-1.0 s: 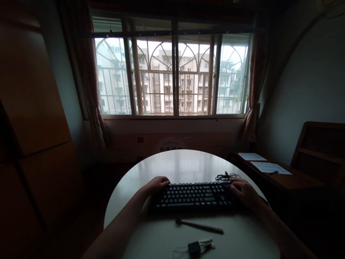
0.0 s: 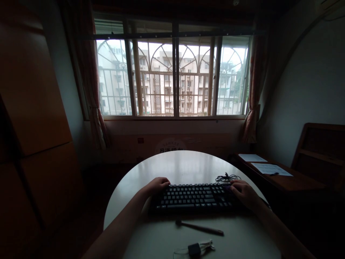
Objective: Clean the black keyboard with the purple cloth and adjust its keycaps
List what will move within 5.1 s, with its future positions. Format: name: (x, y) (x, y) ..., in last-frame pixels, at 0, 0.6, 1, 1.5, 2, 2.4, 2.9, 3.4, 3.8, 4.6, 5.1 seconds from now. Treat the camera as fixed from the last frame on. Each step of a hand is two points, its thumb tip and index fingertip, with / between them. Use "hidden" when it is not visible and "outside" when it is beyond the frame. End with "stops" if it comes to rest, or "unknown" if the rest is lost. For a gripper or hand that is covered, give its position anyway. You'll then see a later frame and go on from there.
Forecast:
purple cloth: (228, 189) (228, 189) (228, 189) (228, 189) (233, 189) (236, 189) (236, 190) (236, 190) (235, 190) (237, 186) (238, 188)
right hand: (231, 187)/(230, 190) (231, 187)/(229, 189) (231, 187)/(230, 189) (231, 187)/(229, 189) (232, 184)/(231, 189) (237, 183)/(235, 187) (237, 185)/(235, 190) (236, 184)/(234, 189) (236, 184)/(234, 189) (241, 184)/(239, 189) (239, 187)/(239, 191)

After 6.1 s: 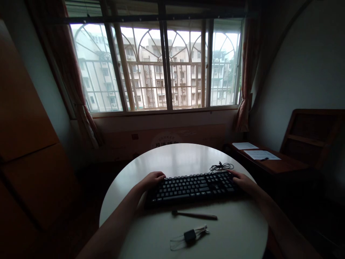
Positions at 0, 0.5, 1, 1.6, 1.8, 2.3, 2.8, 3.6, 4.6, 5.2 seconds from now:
right hand: (233, 179)/(226, 170) (232, 179)/(222, 170) (233, 180)/(222, 170) (233, 180)/(223, 172) (233, 180)/(223, 172) (232, 180)/(223, 173) (232, 179)/(223, 173) (232, 178)/(225, 170) (231, 175)/(231, 176) (232, 175)/(236, 182)

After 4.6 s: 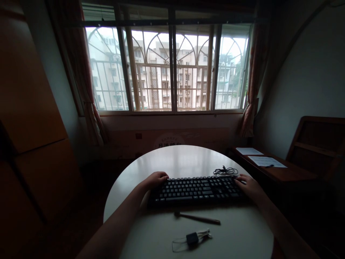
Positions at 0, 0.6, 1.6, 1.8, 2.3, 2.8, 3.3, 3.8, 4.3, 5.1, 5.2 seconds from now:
right hand: (235, 180)/(235, 180) (236, 180)/(240, 187) (236, 179)/(237, 184) stops

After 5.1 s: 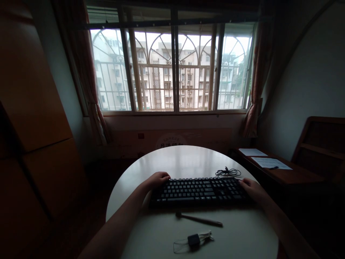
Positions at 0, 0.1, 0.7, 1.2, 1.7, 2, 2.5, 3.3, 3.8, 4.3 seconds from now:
purple cloth: hidden hidden (237, 184) (238, 184) hidden hidden hidden hidden (190, 184) (190, 184)
left hand: (170, 178)/(170, 180) (170, 178)/(170, 180) (169, 178)/(170, 180) (169, 178)/(170, 180) (169, 178)/(170, 180) (166, 183)/(167, 181) (156, 187)/(159, 180) (154, 188)/(159, 184) stops
right hand: (238, 181)/(239, 187) (238, 181)/(239, 187) (238, 181)/(240, 187) (238, 184)/(239, 186) (238, 182)/(239, 184) (238, 183)/(239, 184) (238, 181)/(239, 181) (166, 186)/(163, 186) (165, 190)/(161, 187) (163, 194)/(161, 192)

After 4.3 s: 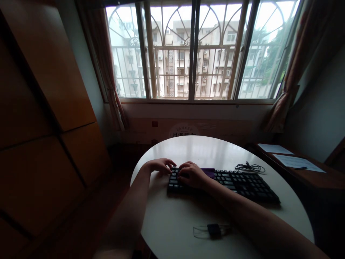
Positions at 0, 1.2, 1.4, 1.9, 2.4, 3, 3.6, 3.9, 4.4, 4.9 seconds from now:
right hand: (180, 179)/(178, 177) (177, 181)/(172, 181) (178, 181)/(175, 181) (179, 180)/(176, 180) (179, 179)/(174, 179) (178, 180)/(174, 179) (178, 180)/(175, 180) (180, 181)/(175, 180) (178, 181)/(177, 183) (184, 180)/(178, 179)

